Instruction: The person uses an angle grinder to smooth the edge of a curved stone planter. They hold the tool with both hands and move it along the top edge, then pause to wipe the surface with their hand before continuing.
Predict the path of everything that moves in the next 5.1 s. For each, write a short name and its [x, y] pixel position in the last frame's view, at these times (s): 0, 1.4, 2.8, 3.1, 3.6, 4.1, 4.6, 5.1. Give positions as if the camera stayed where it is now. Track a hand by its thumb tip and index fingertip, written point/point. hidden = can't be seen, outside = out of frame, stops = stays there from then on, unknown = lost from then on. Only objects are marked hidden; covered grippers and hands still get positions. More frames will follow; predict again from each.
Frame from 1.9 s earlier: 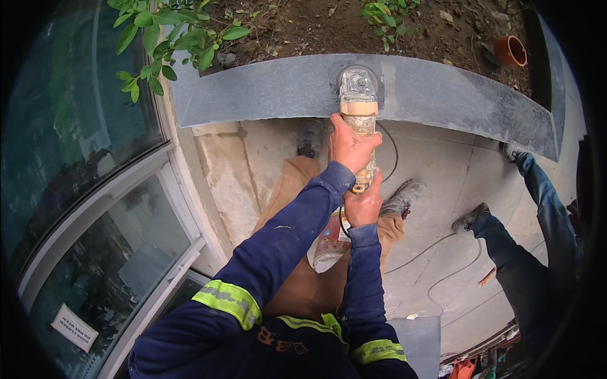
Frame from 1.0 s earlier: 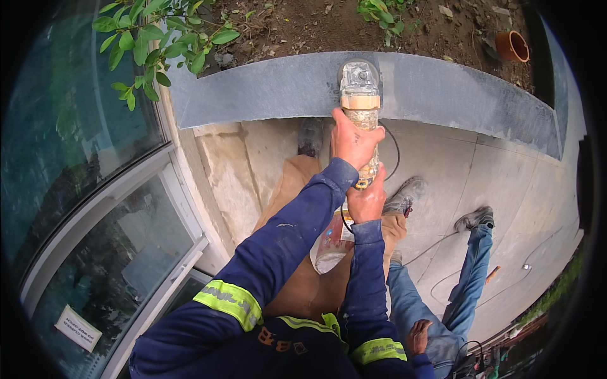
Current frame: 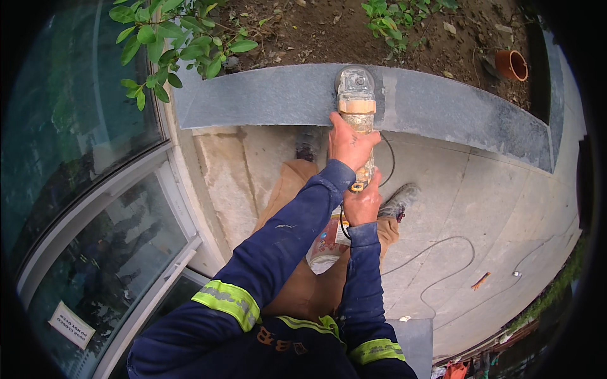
orange and grey angle grinder: [357, 123] [365, 129] [359, 129] [367, 129] [364, 139] [352, 140] [360, 143] [354, 150]
left hand: [376, 134]/[346, 121] [379, 138]/[349, 127] [374, 138]/[343, 127] [381, 137]/[351, 126] [377, 147]/[348, 135] [367, 148]/[338, 140] [373, 151]/[344, 142] [369, 157]/[341, 149]
right hand: [346, 187]/[373, 167] [355, 188]/[381, 169] [355, 192]/[379, 170] [355, 191]/[382, 170] [356, 201]/[382, 180] [349, 202]/[374, 179] [354, 203]/[379, 182] [352, 209]/[376, 188]

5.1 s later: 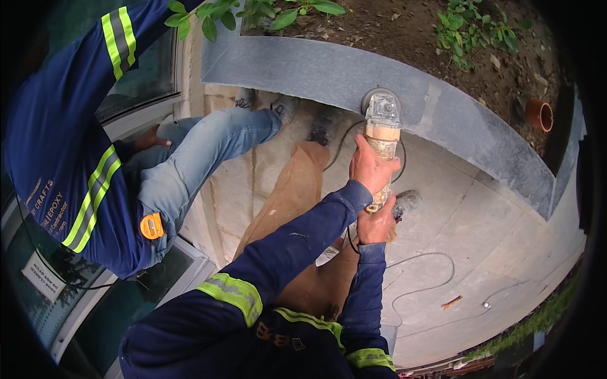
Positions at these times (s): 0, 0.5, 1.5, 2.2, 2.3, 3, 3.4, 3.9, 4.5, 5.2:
orange and grey angle grinder: [381, 148] [381, 150] [394, 146] [380, 140] [378, 144] [385, 148] [384, 148] [380, 149] [378, 142] [382, 146]

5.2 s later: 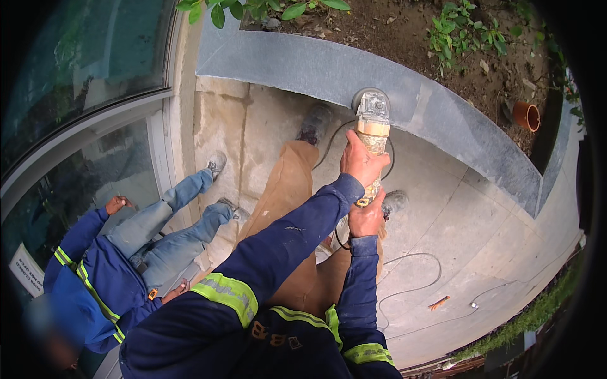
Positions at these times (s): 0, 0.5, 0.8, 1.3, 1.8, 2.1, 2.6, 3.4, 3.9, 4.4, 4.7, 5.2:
orange and grey angle grinder: [372, 143] [374, 151] [367, 158] [367, 164] [367, 165] [365, 164] [361, 159] [361, 162] [367, 157] [354, 154] stops
left hand: [384, 155]/[357, 139] [386, 161]/[360, 146] [382, 168]/[357, 153] [381, 173]/[356, 159] [380, 175]/[356, 159] [380, 174]/[355, 158] [375, 170]/[351, 154] [376, 171]/[352, 154] [379, 168]/[355, 150] [371, 164]/[346, 149] [371, 161]/[345, 144] [368, 160]/[342, 144]
right hand: [350, 202]/[379, 185] [351, 205]/[379, 191] [347, 212]/[376, 196] [346, 215]/[373, 201] [344, 215]/[372, 201] [345, 214]/[372, 200] [337, 211]/[367, 198] [338, 210]/[367, 198] [342, 208]/[369, 195] [335, 206]/[363, 192] stops

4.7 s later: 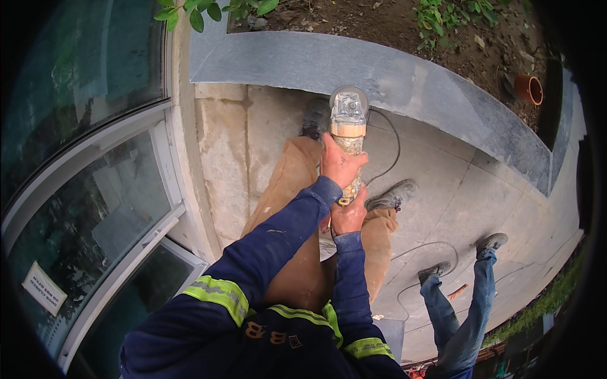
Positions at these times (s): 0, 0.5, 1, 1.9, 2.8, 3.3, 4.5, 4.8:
orange and grey angle grinder: [348, 144] [345, 146] [347, 141] [338, 141] [369, 154] [375, 161] [312, 195] [313, 201]
white plastic bucket with red label: [326, 242] [326, 242] [326, 242] [326, 242] [326, 242] [326, 242] [329, 222] [336, 209]
left hand: [364, 154]/[336, 139] [360, 154]/[333, 140] [361, 151]/[333, 137] [356, 151]/[329, 137] [384, 164]/[370, 145] [385, 170]/[371, 146] [318, 219]/[313, 165] [322, 226]/[320, 174]
right hand: [333, 200]/[362, 183] [331, 202]/[360, 184] [331, 199]/[360, 182] [329, 202]/[356, 182] [346, 209]/[374, 190] [349, 222]/[377, 196] [323, 235]/[326, 226] [334, 222]/[335, 214]

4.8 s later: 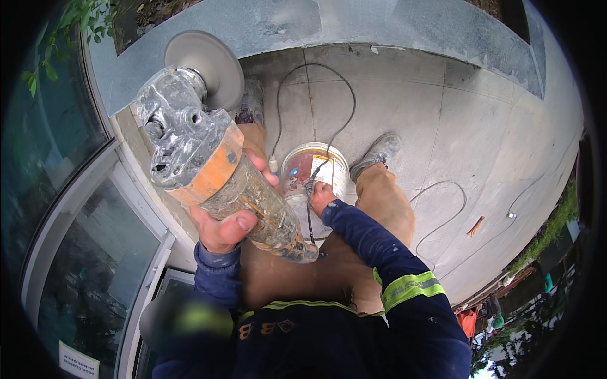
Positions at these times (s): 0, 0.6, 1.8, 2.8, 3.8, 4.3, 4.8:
orange and grey angle grinder: [228, 180] [342, 90] [332, 69] [331, 49] [339, 45] [346, 53] [356, 52]
left hand: [248, 212]/[232, 142] [375, 109]/[324, 56] [349, 58]/[344, 50] [348, 33]/[342, 27] [359, 35]/[347, 24] [366, 42]/[349, 38] [377, 39]/[359, 36]
right hand: [315, 199]/[315, 190] [356, 201]/[392, 118] [322, 164]/[349, 117] [318, 137]/[339, 95] [329, 138]/[346, 96] [339, 146]/[355, 108] [343, 143]/[359, 104]

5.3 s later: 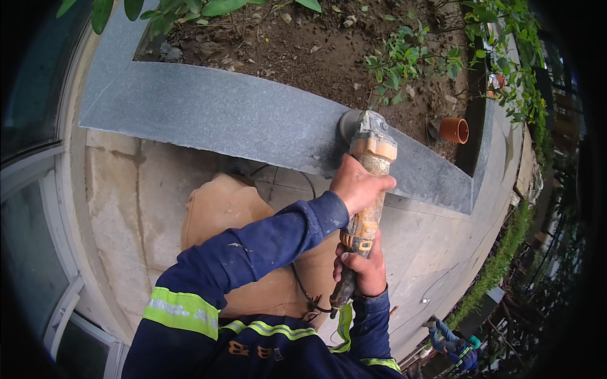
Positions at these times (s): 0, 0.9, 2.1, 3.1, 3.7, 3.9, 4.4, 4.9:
left hand: [385, 181]/[378, 177] [395, 187]/[374, 173] [391, 188]/[371, 172] [388, 186]/[370, 170] [393, 187]/[375, 171] [393, 187]/[374, 171] [383, 188]/[359, 175] [380, 185]/[361, 172]
right hand: [347, 260]/[358, 228] [353, 262]/[362, 232] [348, 261]/[362, 231] [347, 260]/[361, 230] [349, 257]/[361, 230] [350, 257]/[362, 230] [340, 262]/[352, 235] [328, 272]/[342, 251]

